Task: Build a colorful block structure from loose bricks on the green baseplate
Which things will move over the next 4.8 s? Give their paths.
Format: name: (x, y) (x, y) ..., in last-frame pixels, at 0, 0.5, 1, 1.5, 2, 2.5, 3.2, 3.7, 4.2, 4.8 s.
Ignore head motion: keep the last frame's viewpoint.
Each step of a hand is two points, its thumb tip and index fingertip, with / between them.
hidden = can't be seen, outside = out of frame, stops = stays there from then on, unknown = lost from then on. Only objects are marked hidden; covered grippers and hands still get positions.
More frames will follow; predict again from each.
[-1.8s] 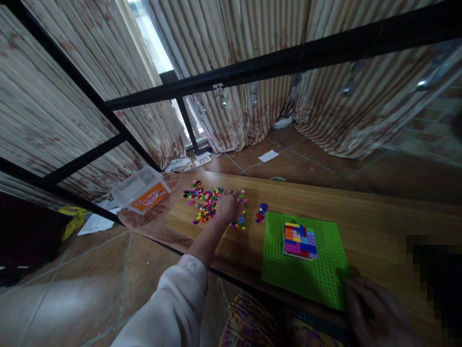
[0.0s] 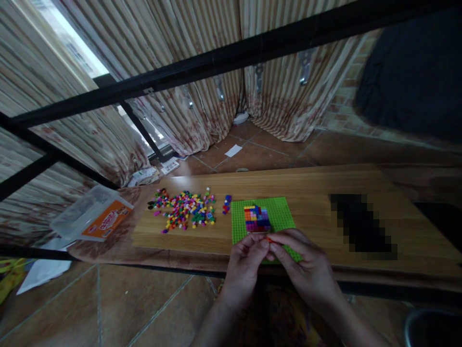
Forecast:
small orange brick: (269, 241) (274, 250) (270, 214) (261, 209) stops
left hand: (270, 241)/(273, 244) (273, 245)/(273, 257) (259, 238)/(260, 249) (249, 242)/(250, 255) (243, 243)/(244, 254) (242, 244)/(244, 254) (242, 245)/(243, 254) (234, 247)/(235, 255) (225, 213)/(226, 210) (223, 211)/(224, 206)
right hand: (273, 248)/(265, 240) (274, 255)/(264, 246) (272, 220)/(268, 215) (260, 210)/(259, 206) (262, 207)/(259, 207) (260, 206)/(258, 207) (260, 208)/(257, 208) (269, 202)/(261, 201) (278, 216)/(274, 214) (292, 229)/(288, 225)

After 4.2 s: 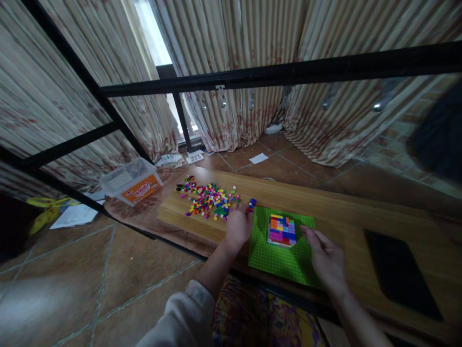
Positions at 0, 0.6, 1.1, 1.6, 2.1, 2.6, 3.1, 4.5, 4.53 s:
small blue brick: hidden hidden (289, 250) (294, 252) (301, 254) (296, 217) (291, 219) (287, 220) (287, 220)
left hand: (250, 213)/(251, 211) (249, 210)/(250, 206) (288, 254)/(290, 235) (297, 261)/(292, 238) (304, 259)/(297, 238) (276, 212)/(278, 205) (288, 215)/(290, 208) (235, 232)/(236, 229) (233, 234)/(234, 231)
right hand: (307, 231)/(301, 228) (320, 249)/(314, 243) (294, 263)/(286, 245) (298, 262)/(293, 252) (305, 261)/(295, 252) (301, 219)/(295, 217) (294, 220)/(289, 218) (315, 249)/(313, 245) (315, 251)/(313, 246)

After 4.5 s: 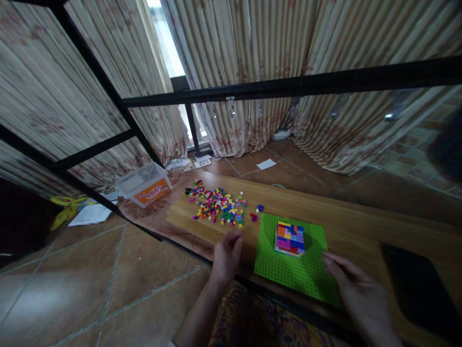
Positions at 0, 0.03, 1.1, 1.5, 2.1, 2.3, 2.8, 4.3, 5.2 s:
small red brick: (253, 216) (253, 216) (274, 241) (287, 255) (310, 248) (306, 232) (300, 228) (296, 227) (296, 227)
left hand: (242, 238)/(243, 234) (239, 239)/(240, 236) (249, 214)/(253, 215) (284, 255)/(289, 258) (298, 245)/(302, 242) (283, 219)/(288, 218) (298, 225)/(304, 224) (261, 235)/(263, 237) (249, 247)/(255, 245)
right hand: (325, 260)/(322, 255) (324, 261)/(322, 257) (320, 277)/(318, 272) (310, 278)/(303, 266) (316, 253)/(310, 249) (310, 235)/(306, 233) (302, 230)/(302, 229) (324, 251)/(322, 249) (263, 288)/(260, 289)

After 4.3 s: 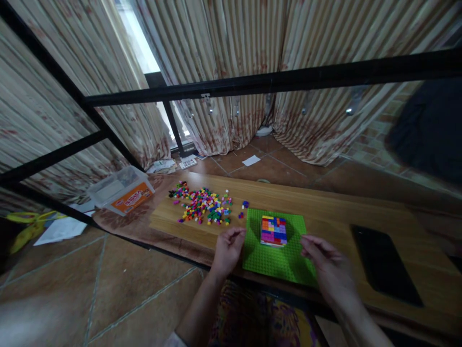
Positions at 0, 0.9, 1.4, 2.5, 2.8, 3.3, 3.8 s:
indigo square brick: (245, 204) (245, 204) (245, 204) (245, 204) (245, 204) (245, 245) (258, 260)
left hand: (246, 232)/(248, 233) (236, 244)/(242, 242) (234, 252)/(244, 244) (241, 207)/(247, 205) (240, 206)/(244, 205) (247, 251)/(246, 247) (262, 263)/(260, 263)
right hand: (303, 240)/(302, 239) (251, 283)/(249, 284) (253, 299)/(246, 301) (253, 303)/(245, 301) (252, 303)/(245, 301) (253, 260)/(251, 249) (262, 261)/(260, 262)

